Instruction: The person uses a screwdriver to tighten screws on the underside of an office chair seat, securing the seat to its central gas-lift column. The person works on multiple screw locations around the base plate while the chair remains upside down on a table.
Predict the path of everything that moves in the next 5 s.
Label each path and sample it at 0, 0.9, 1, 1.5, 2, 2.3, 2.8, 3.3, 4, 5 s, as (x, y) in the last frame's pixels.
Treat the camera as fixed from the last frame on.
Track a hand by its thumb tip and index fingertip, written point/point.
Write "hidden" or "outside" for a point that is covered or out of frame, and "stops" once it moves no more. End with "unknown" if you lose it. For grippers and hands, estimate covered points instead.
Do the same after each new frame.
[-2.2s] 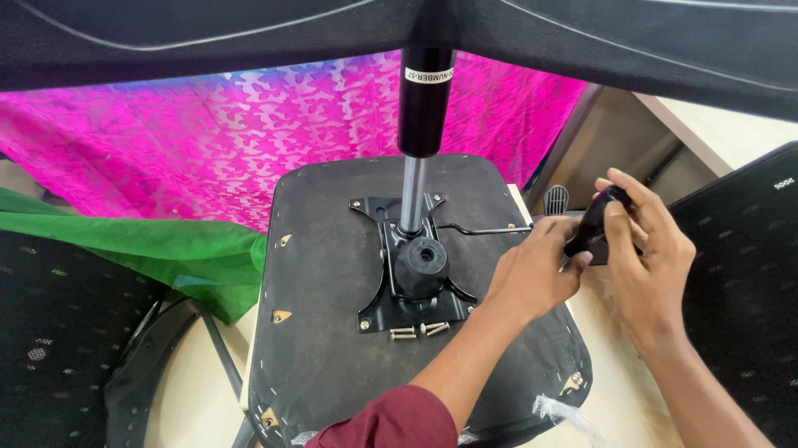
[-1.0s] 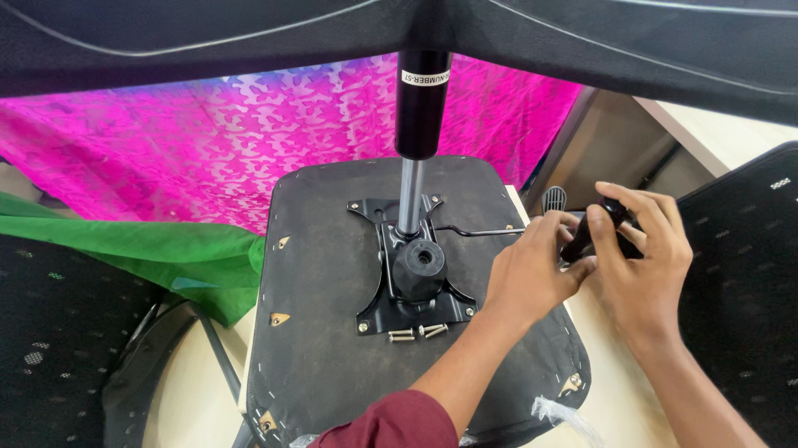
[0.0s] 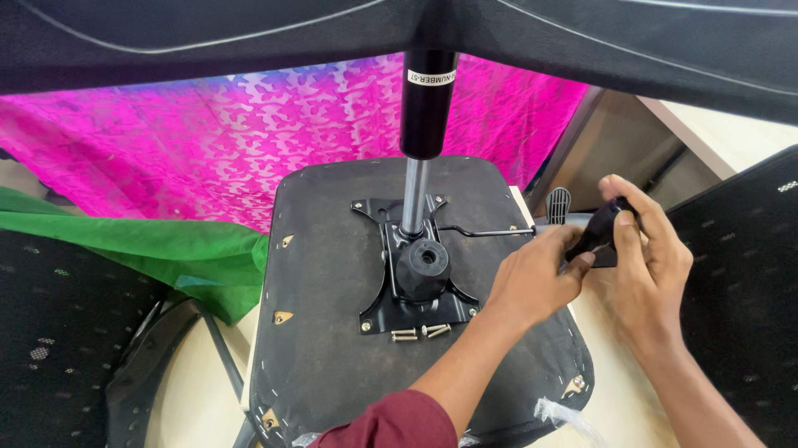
left hand: (598, 260)/(585, 229) (604, 267)/(575, 231) (602, 266)/(575, 235) (592, 258)/(571, 232) (594, 257)/(575, 214) (597, 257)/(581, 230) (597, 260)/(577, 224) (596, 259)/(581, 233) (591, 265)/(575, 234) (587, 267)/(573, 223)
right hand: (621, 217)/(612, 186) (606, 209)/(611, 174) (589, 218)/(600, 192) (598, 209)/(597, 187) (612, 211)/(603, 185) (607, 215)/(595, 190) (592, 209)/(597, 183) (594, 214)/(598, 192) (585, 221)/(589, 201) (606, 218)/(603, 191)

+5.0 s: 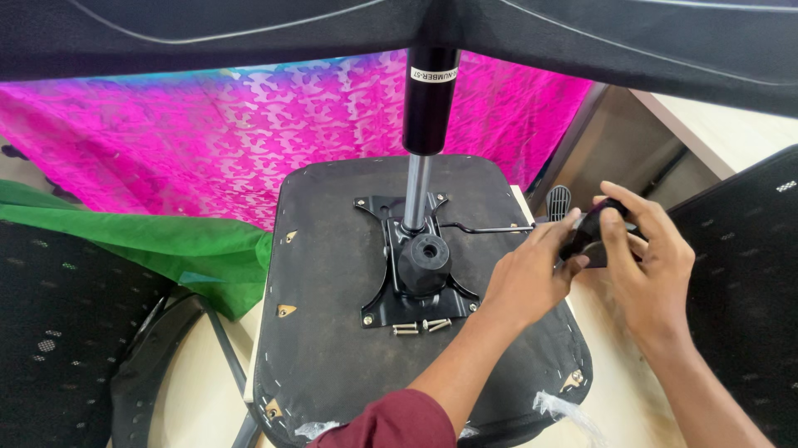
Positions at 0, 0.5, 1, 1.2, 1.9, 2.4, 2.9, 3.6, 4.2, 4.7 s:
left hand: (588, 261)/(574, 219) (596, 263)/(576, 234) (586, 251)/(575, 229) (593, 260)/(576, 227) (591, 264)/(577, 214) (589, 259)/(570, 231) (581, 256)/(568, 208) (582, 259)/(567, 198) (586, 261)/(568, 204) (579, 254)/(569, 207)
right hand: (606, 212)/(604, 186) (592, 218)/(596, 197) (612, 218)/(604, 187) (591, 216)/(599, 189) (594, 213)/(594, 189) (588, 215)/(590, 195) (605, 213)/(598, 179) (604, 215)/(596, 184) (585, 213)/(591, 192) (603, 217)/(592, 184)

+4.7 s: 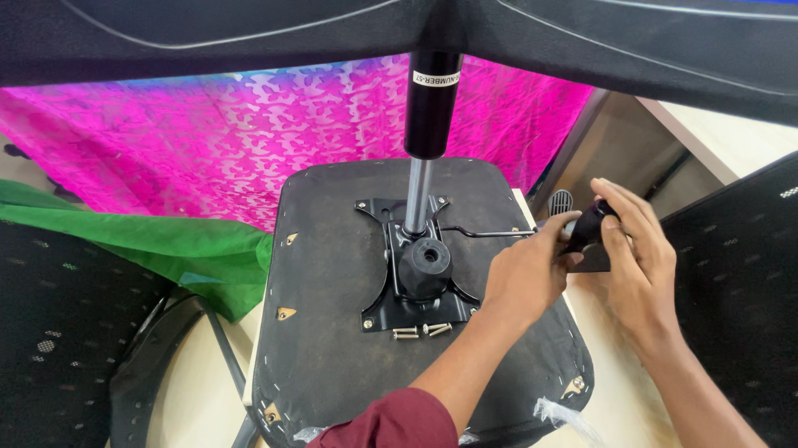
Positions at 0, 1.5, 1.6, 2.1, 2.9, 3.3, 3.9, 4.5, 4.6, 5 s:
left hand: (583, 258)/(573, 211) (585, 264)/(577, 228) (580, 259)/(576, 223) (535, 334)/(519, 274) stops
right hand: (608, 222)/(597, 189) (612, 215)/(601, 183) (604, 211)/(600, 182) (584, 216)/(593, 196) (596, 214)/(603, 189) (596, 217)/(597, 184) (593, 211)/(600, 185) (603, 217)/(595, 180) (601, 218)/(603, 189) (591, 218)/(618, 201)

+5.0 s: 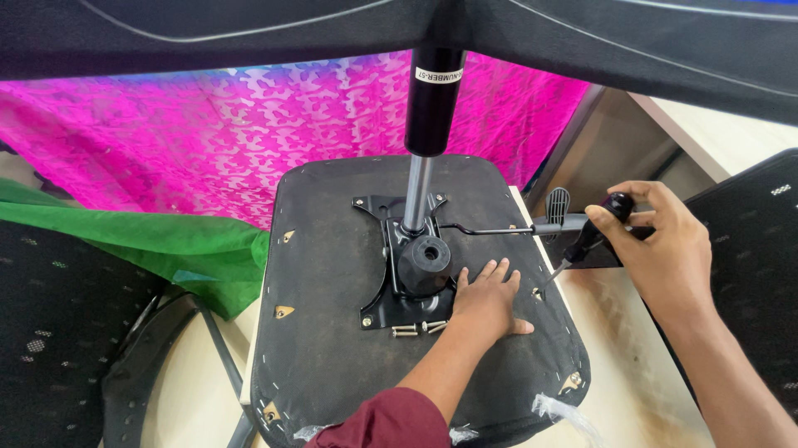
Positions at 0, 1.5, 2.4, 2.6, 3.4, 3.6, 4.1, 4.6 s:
black-handled screwdriver: (581, 245) (496, 271) (404, 256) (406, 254) (412, 252) stops
silver screw: (436, 329) hidden (447, 325) (448, 326) (522, 227) (552, 206) (518, 208) (519, 216)
left hand: (530, 334)/(517, 271) (483, 217)/(513, 231) (434, 268)/(420, 236) (441, 273)/(418, 247) (450, 277)/(422, 240) stops
right hand: (589, 216)/(615, 199) (468, 371)/(501, 307) (452, 334)/(459, 321) (455, 338)/(457, 320) (530, 235)/(529, 221) (549, 203)/(551, 196) (526, 206)/(519, 204) (525, 215)/(524, 213)

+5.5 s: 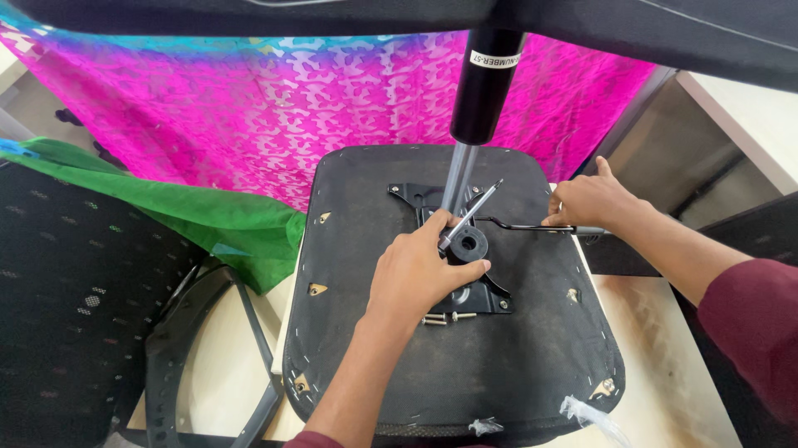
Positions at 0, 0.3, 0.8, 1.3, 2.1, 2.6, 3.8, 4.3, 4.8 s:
black-handled screwdriver: (446, 241) (446, 241) (446, 241) (446, 241) (493, 242) (620, 181) (601, 173) (599, 173) (593, 171)
left hand: (485, 269)/(456, 236) (484, 269)/(455, 236) (484, 269)/(455, 237) (486, 268)/(455, 237) (498, 198)/(515, 212) (521, 248)/(500, 224) (489, 263)/(491, 248) stops
right hand: (549, 226)/(559, 217) (553, 224)/(557, 216) (551, 225)/(559, 218) (542, 224)/(565, 216) (498, 319)/(471, 305) (629, 172)/(690, 131) (608, 147)/(634, 117) (604, 147)/(631, 118) (614, 139)/(626, 98)

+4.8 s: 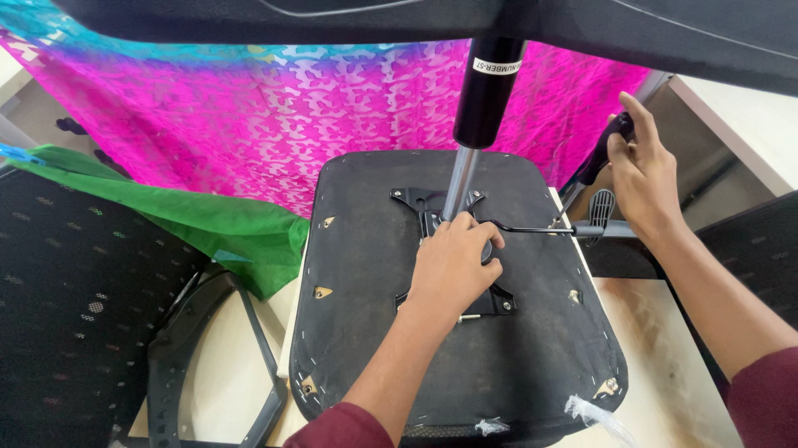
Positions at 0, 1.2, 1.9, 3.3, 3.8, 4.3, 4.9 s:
right hand: (611, 139)/(622, 99) (611, 121)/(613, 110) (613, 128)/(615, 108) (612, 126)/(618, 102) (603, 126)/(611, 109) (612, 128)/(616, 107) (613, 122)/(614, 106)

